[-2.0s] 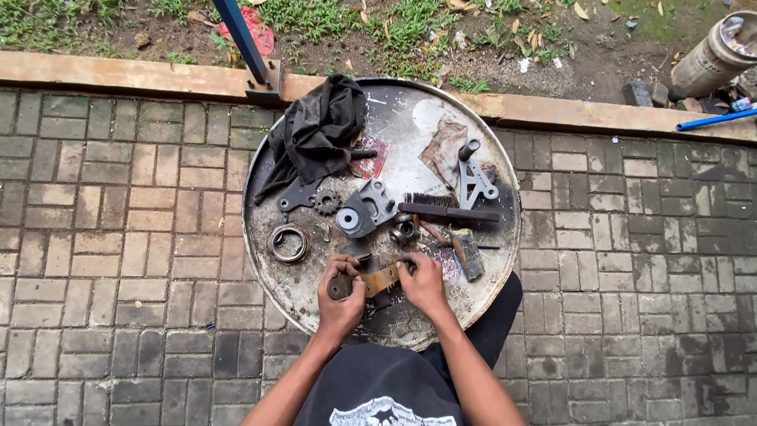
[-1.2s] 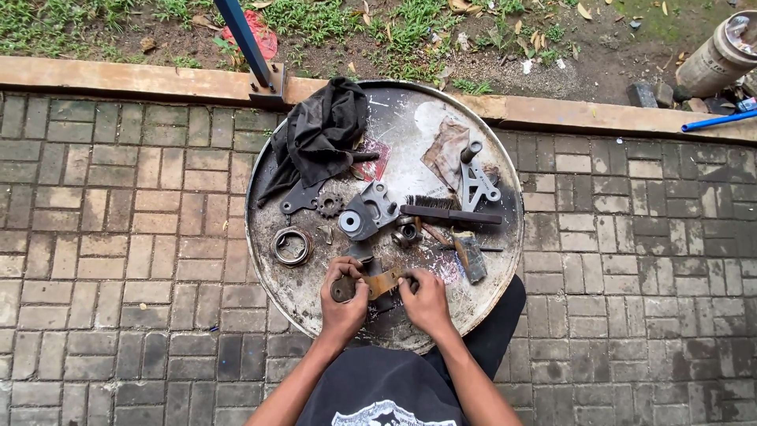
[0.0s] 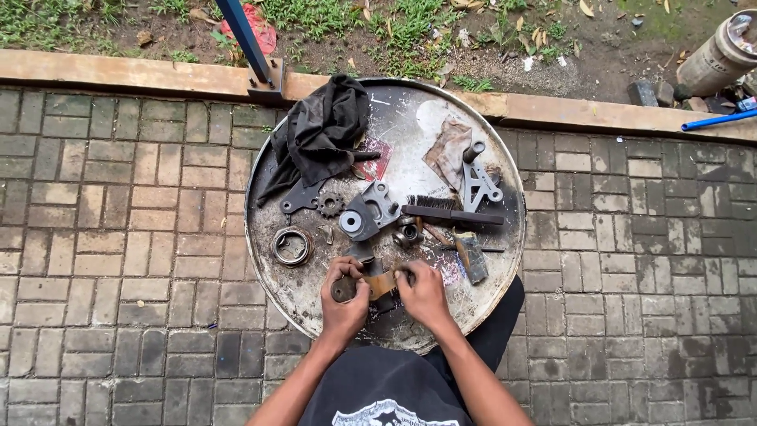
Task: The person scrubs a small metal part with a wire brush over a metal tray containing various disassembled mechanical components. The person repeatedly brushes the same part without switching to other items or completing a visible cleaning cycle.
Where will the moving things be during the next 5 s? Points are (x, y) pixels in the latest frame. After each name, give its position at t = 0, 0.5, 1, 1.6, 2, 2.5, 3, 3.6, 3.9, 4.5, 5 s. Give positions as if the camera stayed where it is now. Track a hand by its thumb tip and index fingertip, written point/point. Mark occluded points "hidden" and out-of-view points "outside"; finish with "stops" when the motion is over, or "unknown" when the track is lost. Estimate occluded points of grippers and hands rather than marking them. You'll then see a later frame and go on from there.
small dark abrasive pad: (408, 277) (406, 273) (407, 275) (423, 269) (415, 268) (413, 270) (414, 274) (412, 275) (409, 269) (409, 275) (410, 274)

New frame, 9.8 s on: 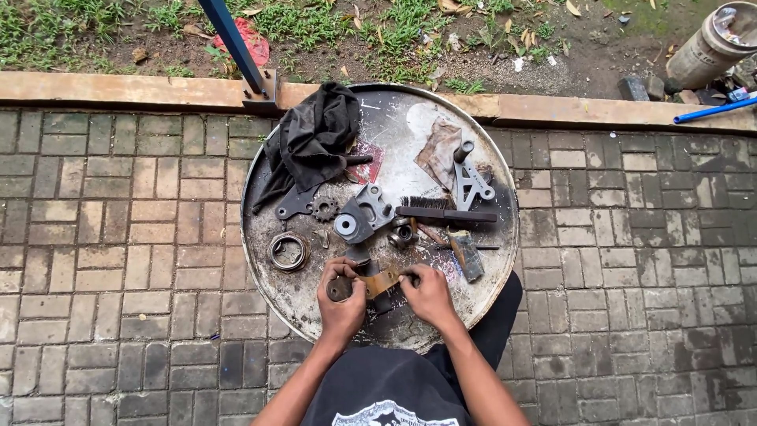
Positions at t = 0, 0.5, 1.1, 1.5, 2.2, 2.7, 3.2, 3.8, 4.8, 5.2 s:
small dark abrasive pad: (413, 279) (414, 281) (405, 285) (394, 290) (397, 293) (399, 273) (393, 276) (399, 274) (394, 278) (397, 290)
right hand: (402, 279)/(398, 277) (400, 282)/(397, 280) (390, 289)/(387, 285) (380, 285)/(379, 282) (383, 290)/(381, 288) (389, 270)/(385, 266) (380, 277)/(378, 273) (388, 272)/(384, 269) (381, 276)/(378, 274) (380, 290)/(379, 286)

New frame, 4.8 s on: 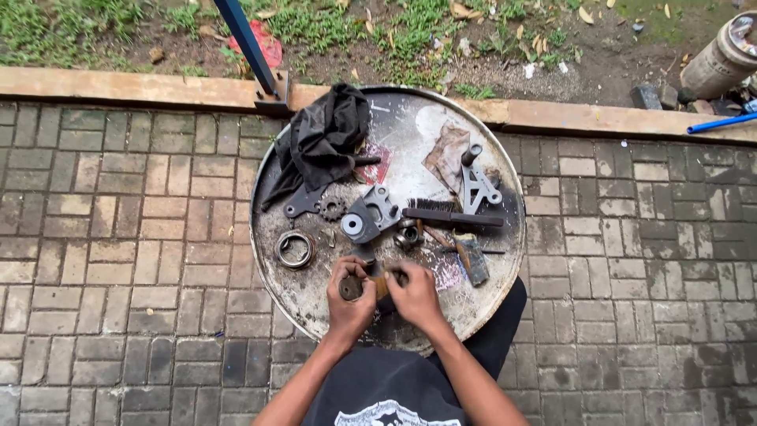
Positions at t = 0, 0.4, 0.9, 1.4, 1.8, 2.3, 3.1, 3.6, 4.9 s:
rusty flat metal bracket: (375, 286) (376, 287) (378, 287) (378, 286) (377, 285) (377, 285) (330, 294) (303, 301) (368, 290)
small dark abrasive pad: (400, 278) (402, 290) (409, 272) (407, 285) (401, 295) (402, 297) (408, 283) (371, 268) hidden
gray sandpaper piece: (362, 252) (362, 252) (362, 252) (362, 252) (362, 252) (362, 252) (362, 252) (362, 252) (394, 275)
left hand: (365, 282)/(363, 281) (366, 283)/(362, 282) (368, 284)/(365, 282) (368, 284)/(365, 282) (367, 283)/(365, 282) (366, 283)/(363, 281) (314, 289)/(310, 290) (285, 299)/(281, 302) (362, 291)/(364, 289)
right hand: (386, 275)/(384, 274) (385, 290)/(384, 286) (401, 270)/(396, 267) (397, 284)/(393, 282) (392, 293)/(389, 291) (392, 294)/(390, 291) (396, 281)/(400, 270) (363, 268)/(366, 263) (387, 278)/(386, 267)

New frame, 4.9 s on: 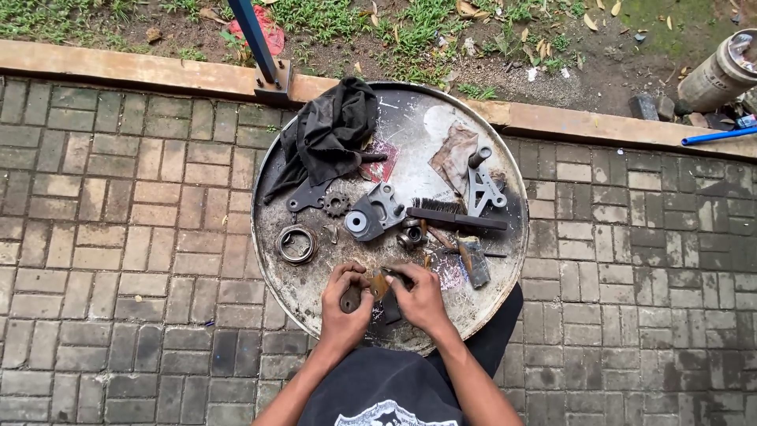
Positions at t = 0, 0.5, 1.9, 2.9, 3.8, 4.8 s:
left hand: (366, 291)/(367, 288) (365, 288)/(364, 285) (368, 287)/(366, 286) (360, 282)/(357, 280) (362, 279)/(360, 274) (362, 277)/(360, 272)

